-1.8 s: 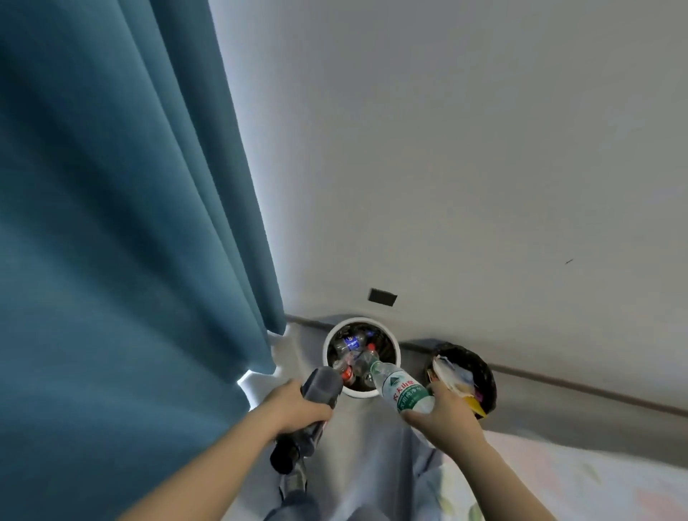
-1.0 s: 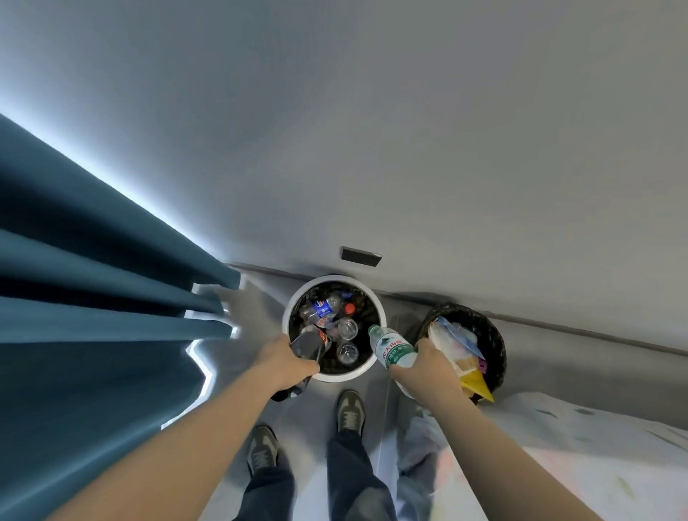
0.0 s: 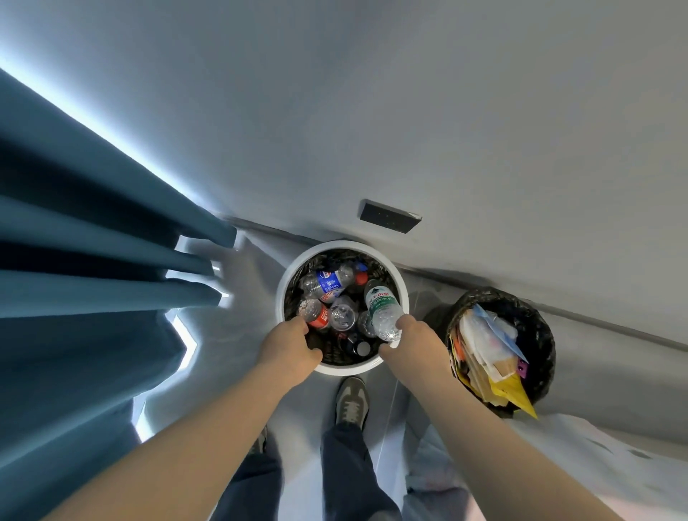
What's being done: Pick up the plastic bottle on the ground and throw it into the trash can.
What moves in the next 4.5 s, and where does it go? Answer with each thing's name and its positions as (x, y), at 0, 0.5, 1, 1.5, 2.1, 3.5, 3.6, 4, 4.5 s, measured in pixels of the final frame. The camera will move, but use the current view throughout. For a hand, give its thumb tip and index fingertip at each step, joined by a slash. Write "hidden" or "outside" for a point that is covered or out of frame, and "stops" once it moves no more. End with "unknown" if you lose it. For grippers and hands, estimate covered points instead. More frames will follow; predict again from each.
green-label water bottle: (384, 310) (365, 296) stops
left hand: (315, 346)/(305, 329) (240, 397)/(224, 395) outside outside outside outside outside outside outside
right hand: (381, 340)/(398, 321) (298, 366)/(301, 339) outside/(85, 509) outside outside outside outside outside outside

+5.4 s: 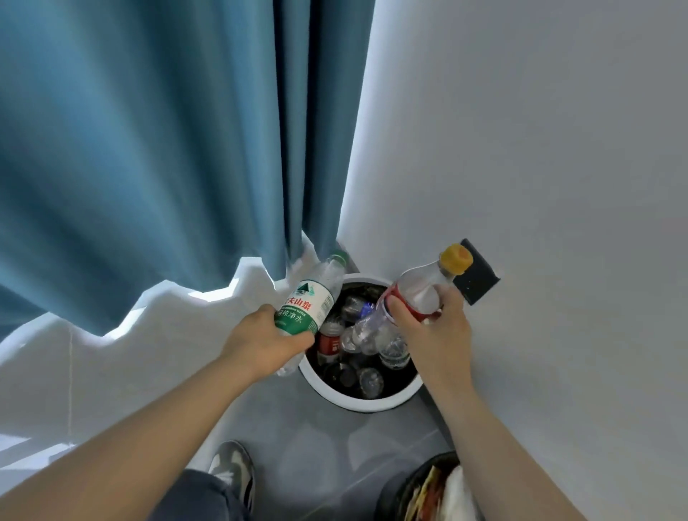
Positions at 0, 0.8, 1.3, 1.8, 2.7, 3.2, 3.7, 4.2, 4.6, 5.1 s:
green-label water bottle: (307, 310) (332, 336) (327, 348) hidden hidden hidden hidden hidden hidden hidden
red-label bottle with yellow cap: (406, 303) (396, 334) (363, 319) (344, 317) stops
pale blue water bottle: outside outside outside outside outside outside outside outside outside (7, 360)
left hand: (313, 332)/(287, 324) (335, 366)/(323, 319) (306, 358)/(301, 330) (45, 411)/(53, 362) outside outside outside outside outside outside
right hand: (390, 297)/(418, 291) (388, 336)/(416, 310) (379, 347)/(393, 323) (193, 385)/(194, 353) outside outside outside outside outside outside

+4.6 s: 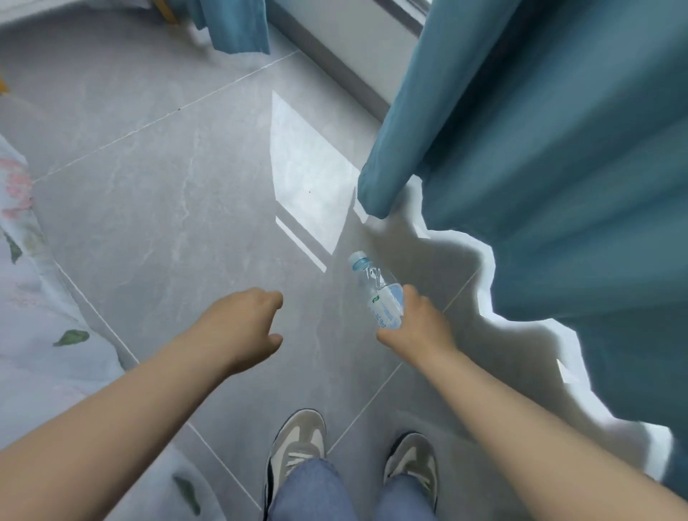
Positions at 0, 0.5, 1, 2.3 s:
pale blue water bottle: (387, 303) outside hidden outside
left hand: (280, 328)/(276, 303) (610, 480)/(598, 389) unknown
right hand: (380, 330)/(400, 299) outside unknown

